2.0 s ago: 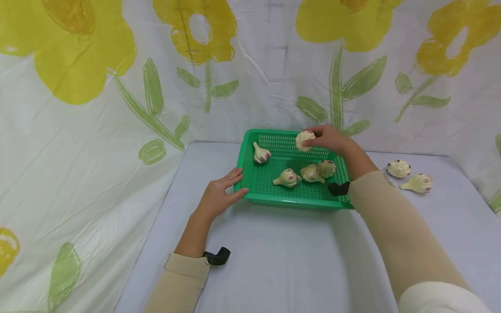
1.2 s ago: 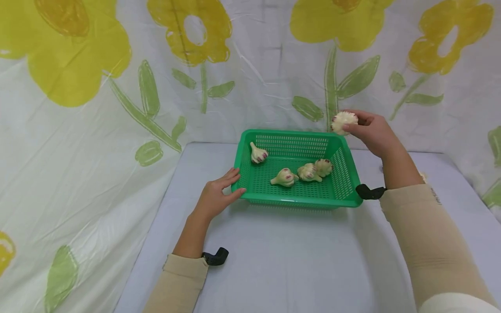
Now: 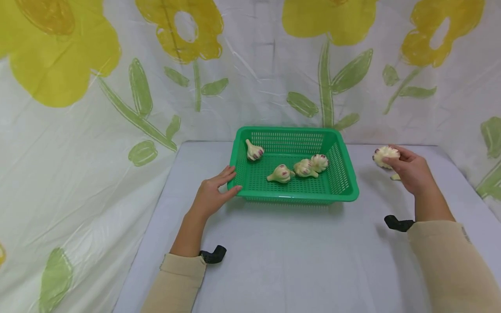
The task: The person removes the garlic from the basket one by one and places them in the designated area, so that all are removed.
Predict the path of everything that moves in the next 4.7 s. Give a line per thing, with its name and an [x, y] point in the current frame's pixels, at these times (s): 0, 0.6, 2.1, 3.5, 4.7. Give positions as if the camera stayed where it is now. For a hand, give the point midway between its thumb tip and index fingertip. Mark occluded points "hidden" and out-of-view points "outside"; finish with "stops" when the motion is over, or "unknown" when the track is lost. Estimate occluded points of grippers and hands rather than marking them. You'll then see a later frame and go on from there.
white garlic bulb with purple streaks: [385, 156] [381, 168] [381, 174] stops
right hand: [381, 152] [375, 164] [376, 169] [351, 142] [310, 154]

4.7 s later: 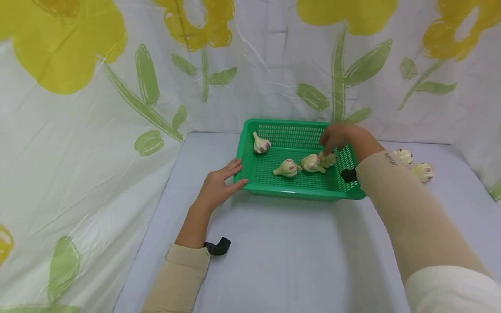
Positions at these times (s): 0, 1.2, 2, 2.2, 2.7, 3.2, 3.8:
white garlic bulb with purple streaks: [327, 159] [316, 155] [314, 155] [314, 155] [314, 156] [316, 155] [318, 141]
right hand: [318, 149] [307, 151] [308, 155] [308, 155] [308, 155] [310, 153] [311, 138]

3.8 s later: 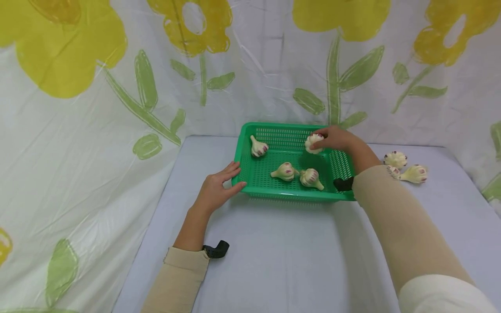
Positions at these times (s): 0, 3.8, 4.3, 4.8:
white garlic bulb with purple streaks: [314, 143] hidden [435, 186] [435, 186]

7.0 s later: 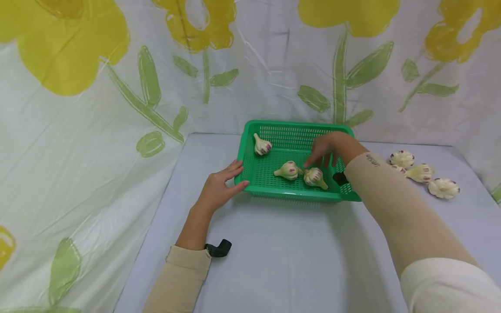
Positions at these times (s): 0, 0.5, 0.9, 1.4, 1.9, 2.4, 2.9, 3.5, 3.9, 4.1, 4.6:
white garlic bulb with purple streaks: [314, 177] [314, 178] [314, 176] [315, 175] [315, 170] [318, 159] [349, 142] [403, 151] [420, 168] [424, 176] [417, 186]
right hand: [306, 165] [309, 173] [307, 174] [306, 174] [309, 171] [311, 160] [345, 141] [400, 148] [412, 165] [414, 173] [409, 180]

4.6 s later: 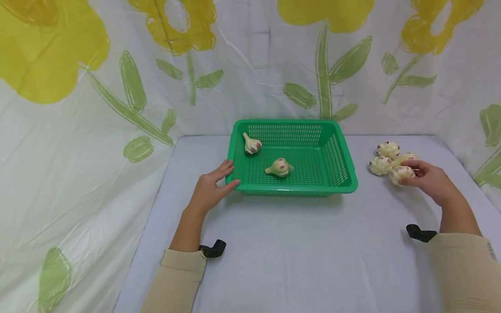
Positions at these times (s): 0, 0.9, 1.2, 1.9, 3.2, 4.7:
right hand: [394, 171] [392, 173] [393, 173] [400, 146] [297, 140] [277, 166]

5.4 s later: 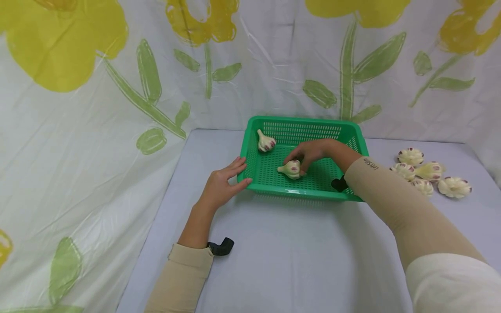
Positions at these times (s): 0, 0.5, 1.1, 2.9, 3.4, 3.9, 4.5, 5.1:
white garlic bulb with purple streaks: [292, 170] [293, 164] [301, 146] [451, 186] [449, 198] stops
right hand: [288, 169] [289, 163] [297, 145] [445, 182] [448, 192] [445, 193] [457, 189] [435, 151]

